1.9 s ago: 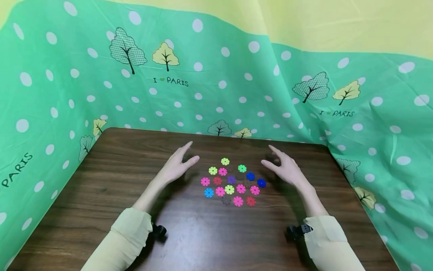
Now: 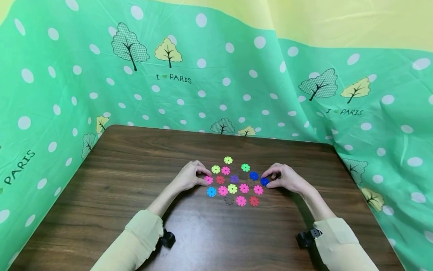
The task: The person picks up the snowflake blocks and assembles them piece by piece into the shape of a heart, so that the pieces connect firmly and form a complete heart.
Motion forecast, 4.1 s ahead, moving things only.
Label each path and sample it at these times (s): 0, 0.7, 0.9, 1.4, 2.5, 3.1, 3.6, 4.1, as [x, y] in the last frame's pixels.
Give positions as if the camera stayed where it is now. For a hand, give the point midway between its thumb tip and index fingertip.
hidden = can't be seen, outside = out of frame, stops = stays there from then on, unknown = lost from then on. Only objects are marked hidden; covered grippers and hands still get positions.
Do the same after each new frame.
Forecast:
pink snowflake block: [209, 180] [209, 180] [208, 179] [206, 173] [218, 168] [222, 170] stops
dark blue snowflake block: [265, 181] [266, 181] [266, 181] [267, 174] [236, 168] [231, 170] stops
left hand: [217, 181] [216, 181] [216, 181] [214, 173] [223, 165] [226, 168] stops
right hand: [272, 183] [273, 183] [273, 182] [274, 173] [245, 169] [238, 171] stops

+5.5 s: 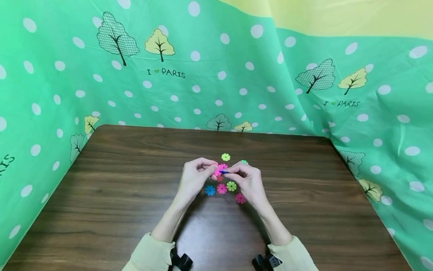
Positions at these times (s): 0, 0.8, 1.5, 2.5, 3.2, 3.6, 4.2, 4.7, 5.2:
pink snowflake block: [218, 172] [221, 166] [222, 165] [217, 163] [216, 163] [217, 163] [219, 164] stops
dark blue snowflake block: hidden hidden hidden [254, 172] [253, 172] [253, 171] [253, 165] [240, 163] [229, 166]
right hand: [233, 173] [235, 170] [235, 170] [261, 166] [260, 168] [259, 171] [259, 165] [248, 163] [238, 165]

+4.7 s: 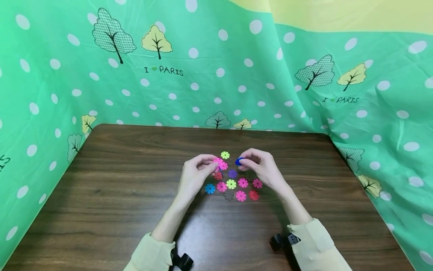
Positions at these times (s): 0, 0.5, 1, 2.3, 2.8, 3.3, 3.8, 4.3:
pink snowflake block: [219, 163] [219, 164] [222, 166] [223, 166] [222, 165] [223, 165] [226, 174] [225, 175]
dark blue snowflake block: [221, 172] [219, 174] [220, 176] [221, 175] [218, 159] [220, 157] [218, 167] [217, 172]
dark blue snowflake block: [239, 161] [228, 164] [227, 166] [230, 169] [228, 163] [232, 163] [233, 170] [231, 171]
left hand: [224, 163] [225, 162] [227, 164] [229, 167] [229, 166] [222, 162] [232, 169] [234, 179]
right hand: [247, 161] [237, 163] [235, 169] [234, 169] [237, 164] [240, 165] [241, 170] [238, 170]

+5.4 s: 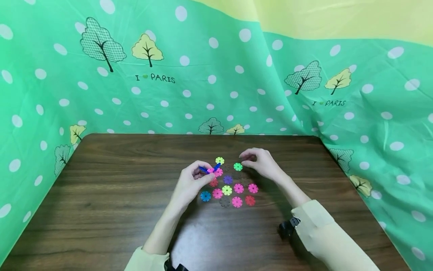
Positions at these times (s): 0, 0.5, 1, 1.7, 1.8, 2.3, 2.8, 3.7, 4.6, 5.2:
pink snowflake block: [210, 172] [210, 171] [210, 171] [213, 171] [214, 172] [215, 172] [215, 172] [214, 174] [214, 189] [210, 185]
dark blue snowflake block: [203, 169] [203, 169] [203, 169] [205, 170] [207, 171] [209, 173] [209, 174] [209, 172] [208, 190] [205, 185]
dark blue snowflake block: [217, 166] [216, 166] [216, 167] [218, 168] [220, 170] [221, 172] [221, 172] [220, 173] [219, 181] [211, 177]
green snowflake block: [238, 166] [238, 166] [239, 165] [237, 161] [236, 162] [232, 166] [231, 168] [227, 169] [223, 173] [216, 168]
right hand: [248, 161] [244, 166] [247, 164] [243, 160] [243, 161] [239, 168] [238, 170] [235, 170] [230, 171] [238, 165]

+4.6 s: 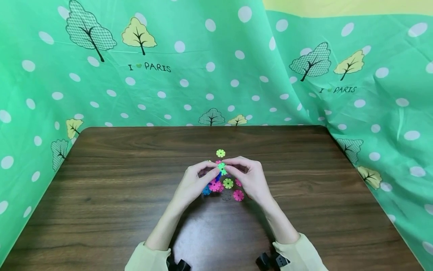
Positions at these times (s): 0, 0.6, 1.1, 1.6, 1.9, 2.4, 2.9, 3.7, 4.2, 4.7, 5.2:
pink snowflake block: [214, 185] [209, 181] [208, 179] [207, 180] [207, 180] [208, 180] [209, 180] [207, 180] [206, 176] [206, 173] [210, 174]
dark blue snowflake block: [207, 186] [204, 180] [203, 179] [202, 179] [202, 179] [203, 179] [204, 179] [202, 178] [198, 173] [193, 168] [197, 168]
dark blue snowflake block: [219, 176] [211, 172] stops
green snowflake block: [222, 169] [215, 163] [213, 162] [212, 162] [212, 163] [213, 163] [214, 163] [213, 163] [213, 163] [213, 163] [216, 163]
brown snowflake block: [238, 169] [238, 169] [238, 169] [238, 169] [238, 167] [238, 160] [227, 161] [220, 166] [221, 167] stops
left hand: [227, 170] [220, 166] [218, 165] [217, 165] [217, 165] [218, 165] stops
right hand: [230, 166] [239, 159] [244, 161] [242, 167] [244, 168] [244, 159] [237, 162] [230, 169] stops

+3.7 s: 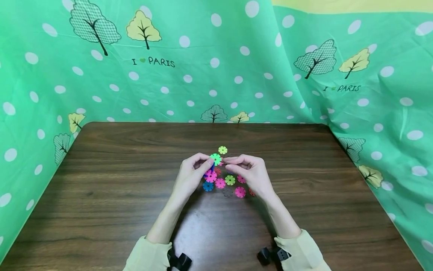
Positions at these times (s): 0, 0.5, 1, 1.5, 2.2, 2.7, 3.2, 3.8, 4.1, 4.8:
pink snowflake block: [210, 176] [209, 173] [209, 170] [213, 170] [218, 177] [228, 184] [220, 175] [218, 172] stops
dark blue snowflake block: [205, 175] [201, 170] [197, 164] [200, 165] [212, 178] [219, 189] [212, 181] stops
dark blue snowflake block: [212, 167] [212, 166] [211, 166] [214, 167] [219, 169] [224, 176] [216, 167] [214, 165] stops
green snowflake block: [216, 160] [216, 159] [216, 159] [220, 160] [221, 160] [222, 168] [212, 160] stops
brown snowflake block: [225, 163] [225, 163] [225, 164] [228, 164] [230, 162] [226, 163] [220, 161] [212, 158] stops
left hand: [220, 162] [220, 161] [220, 159] [223, 160] [227, 163] [227, 167] [218, 160] [214, 158] stops
right hand: [233, 166] [231, 168] [231, 166] [231, 165] [235, 163] [234, 164] [240, 159] [251, 162] [252, 166] [253, 172]

